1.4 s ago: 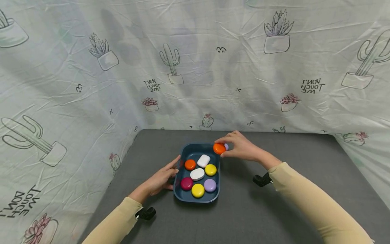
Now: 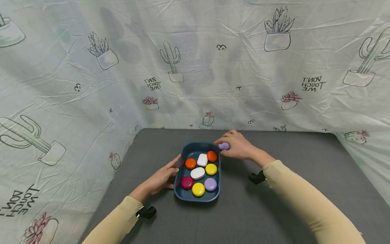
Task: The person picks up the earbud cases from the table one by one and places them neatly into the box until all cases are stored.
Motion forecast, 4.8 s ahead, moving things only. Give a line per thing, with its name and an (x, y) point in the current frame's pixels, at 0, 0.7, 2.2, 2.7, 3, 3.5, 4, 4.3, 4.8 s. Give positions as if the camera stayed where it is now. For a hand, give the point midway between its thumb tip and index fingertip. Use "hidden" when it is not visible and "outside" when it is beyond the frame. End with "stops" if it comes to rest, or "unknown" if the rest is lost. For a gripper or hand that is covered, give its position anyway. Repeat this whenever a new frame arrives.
round lavender earbud case: (224, 146) (224, 146) (224, 146) (223, 143) (223, 144) (223, 144) (224, 145) (228, 142) (227, 134)
right hand: (217, 149) (227, 142) (223, 142) (222, 144) (222, 145) (221, 146) (223, 147) (227, 143) (226, 135)

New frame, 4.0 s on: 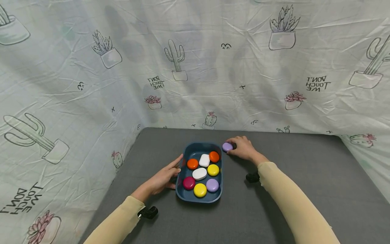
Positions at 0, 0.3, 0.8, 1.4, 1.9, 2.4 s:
round lavender earbud case: (227, 147) (232, 143) (231, 136) (213, 140) (199, 150) (192, 159)
right hand: (226, 148) (230, 144) (230, 137) (211, 142) (197, 152) (189, 159)

